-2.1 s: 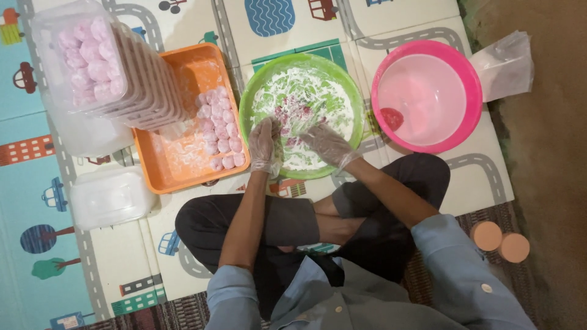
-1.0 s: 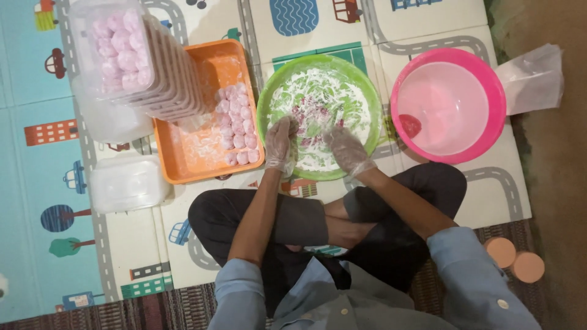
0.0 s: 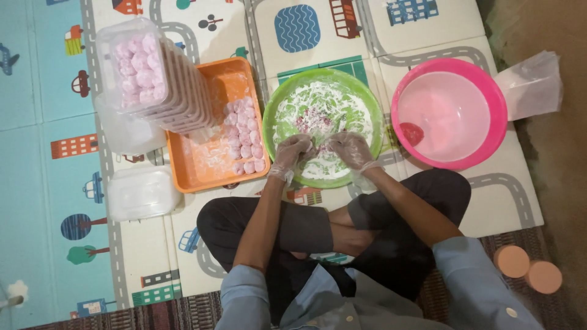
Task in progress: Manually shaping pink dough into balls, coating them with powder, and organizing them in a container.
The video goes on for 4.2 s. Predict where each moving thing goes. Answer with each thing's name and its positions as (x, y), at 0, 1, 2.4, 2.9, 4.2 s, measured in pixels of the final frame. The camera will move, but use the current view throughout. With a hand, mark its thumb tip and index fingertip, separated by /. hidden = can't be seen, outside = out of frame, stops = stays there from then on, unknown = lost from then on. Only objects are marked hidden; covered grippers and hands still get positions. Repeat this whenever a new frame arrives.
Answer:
powder-coated pink dough ball: (312, 147) hidden (256, 86) stops
reddish-pink dough lump: (411, 134) (411, 134) (401, 129) (394, 130) (403, 117)
left hand: (311, 143)/(312, 140) (243, 85)/(243, 80) (323, 138)/(323, 138) (391, 148)/(396, 128) (419, 145)/(396, 109)
right hand: (326, 145)/(326, 140) (329, 148)/(333, 127) (407, 139)/(404, 118) (395, 139)/(398, 133) (414, 117)/(412, 107)

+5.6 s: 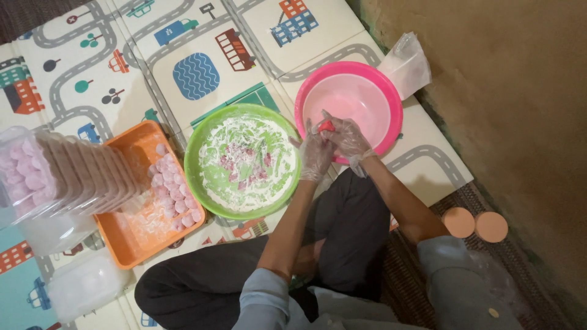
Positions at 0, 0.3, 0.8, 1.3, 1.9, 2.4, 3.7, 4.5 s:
reddish-pink dough lump: (326, 127) (327, 121) (335, 110) (347, 107) (356, 108) (379, 98) (347, 99) (330, 124)
small pink dough ball: hidden hidden hidden hidden (341, 137) (338, 136) (330, 122) hidden
left hand: (333, 133)/(332, 134) (336, 140)/(329, 124) (339, 145)/(335, 126) (339, 143)/(332, 129) (345, 140)/(338, 136) (346, 138)/(335, 136) (334, 111)/(335, 107) (325, 147)/(319, 107)
right hand: (316, 135)/(315, 128) (318, 125)/(316, 128) (329, 106)/(326, 110) (341, 106)/(336, 107) (367, 88)/(343, 99) (391, 78)/(364, 84) (351, 95)/(346, 79) (322, 131)/(315, 122)

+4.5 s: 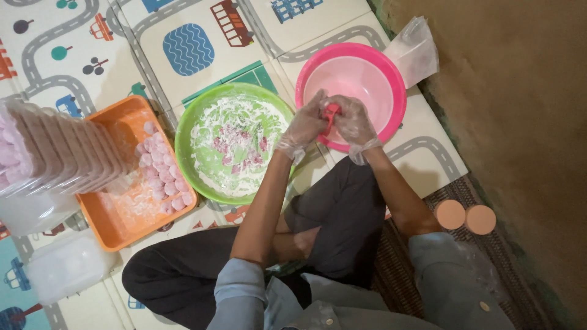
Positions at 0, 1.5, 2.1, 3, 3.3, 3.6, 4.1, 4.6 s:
reddish-pink dough lump: (332, 111) (321, 120) stops
small pink dough ball: hidden (262, 144) (251, 152) hidden hidden hidden (221, 174) (240, 155)
left hand: (327, 134)/(322, 92) (269, 133)/(259, 122) (234, 140)/(247, 126) (227, 151)/(240, 135) (220, 147)/(238, 129) (210, 151)/(225, 135) (206, 160)/(203, 145) (198, 149)/(213, 136)
right hand: (323, 118)/(316, 107) (272, 167)/(262, 140) (257, 164)/(246, 147) (233, 185)/(222, 160) (228, 191)/(216, 165) (223, 183)/(211, 161) (225, 180)/(201, 179) (239, 159)/(234, 151)

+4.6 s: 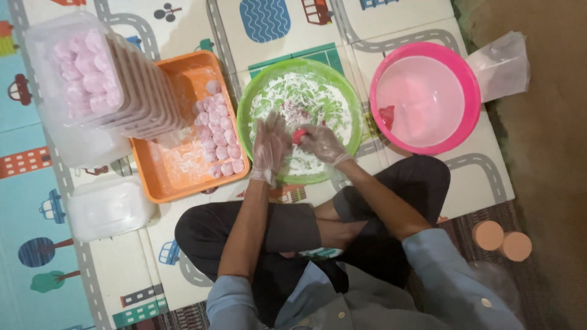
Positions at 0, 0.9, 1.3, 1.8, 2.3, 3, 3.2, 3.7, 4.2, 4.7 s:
small pink dough ball: (299, 137) (305, 148) (297, 155) (298, 147) (298, 159) (294, 146) (302, 148) (298, 140) stops
left hand: (261, 121)/(276, 111) (271, 129)/(276, 130) (274, 130)/(280, 130) (290, 139)/(294, 144) (284, 137)/(290, 144) (288, 137)/(292, 136) (292, 139)/(293, 134) (293, 140)/(295, 134) (293, 136)/(294, 131) (292, 135)/(293, 129)
right hand: (297, 140)/(293, 131) (306, 150)/(304, 145) (296, 160)/(292, 154) (302, 149)/(297, 145) (296, 164)/(294, 156) (295, 150)/(302, 143) (304, 140)/(308, 141) (297, 139)/(302, 136) (299, 142)/(300, 140) (297, 130)/(301, 125)

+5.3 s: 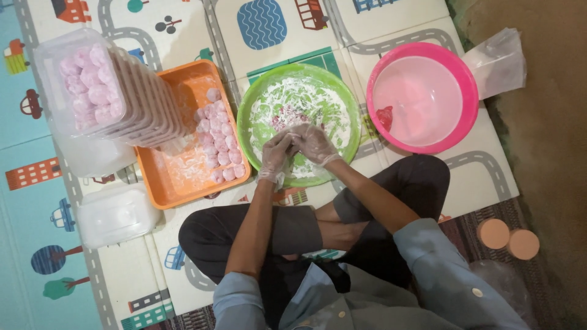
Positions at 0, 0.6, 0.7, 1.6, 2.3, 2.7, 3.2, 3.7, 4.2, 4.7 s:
small pink dough ball: (293, 142) (283, 143) (280, 141) hidden hidden hidden hidden hidden (298, 130) hidden
left hand: (292, 135)/(291, 131) (282, 135)/(283, 134) (279, 134)/(280, 130) (287, 125)/(298, 122) (287, 128)/(293, 117) (276, 130)/(288, 119) (281, 124)/(288, 129) (297, 134)/(295, 127) (292, 132)/(290, 132) (209, 94)/(209, 93)
right hand: (290, 139)/(290, 135) (302, 136)/(301, 124) (303, 137)/(298, 120) (283, 147)/(278, 135) (288, 142)/(282, 119) (287, 159)/(282, 133) (297, 138)/(297, 123) (293, 140)/(298, 140) (299, 136)/(296, 132) (319, 125)/(318, 120)

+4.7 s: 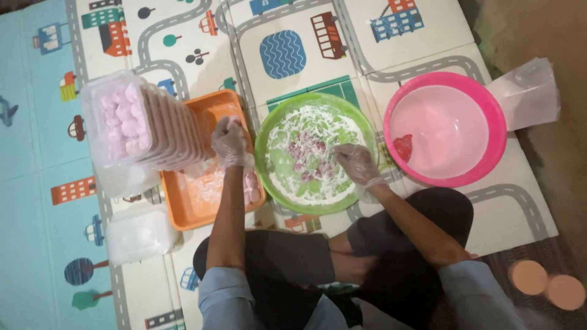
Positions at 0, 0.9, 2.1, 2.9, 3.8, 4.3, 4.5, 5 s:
reddish-pink dough lump: (403, 147) (403, 147) (405, 150) (421, 142) (419, 140) (424, 139) (428, 136) hidden
left hand: (232, 123)/(232, 122) (238, 113)/(240, 106) (418, 170)/(411, 138) (428, 166)/(412, 124) (414, 143)/(413, 142) (419, 150)/(419, 151) (422, 153)/(420, 150) (417, 161)/(412, 152)
right hand: (335, 156)/(335, 150) (362, 132)/(359, 128) (403, 154)/(405, 147) (418, 135)/(425, 117) (413, 151)/(417, 128) (411, 138)/(414, 129) (424, 129)/(421, 124) (459, 107)/(438, 112)

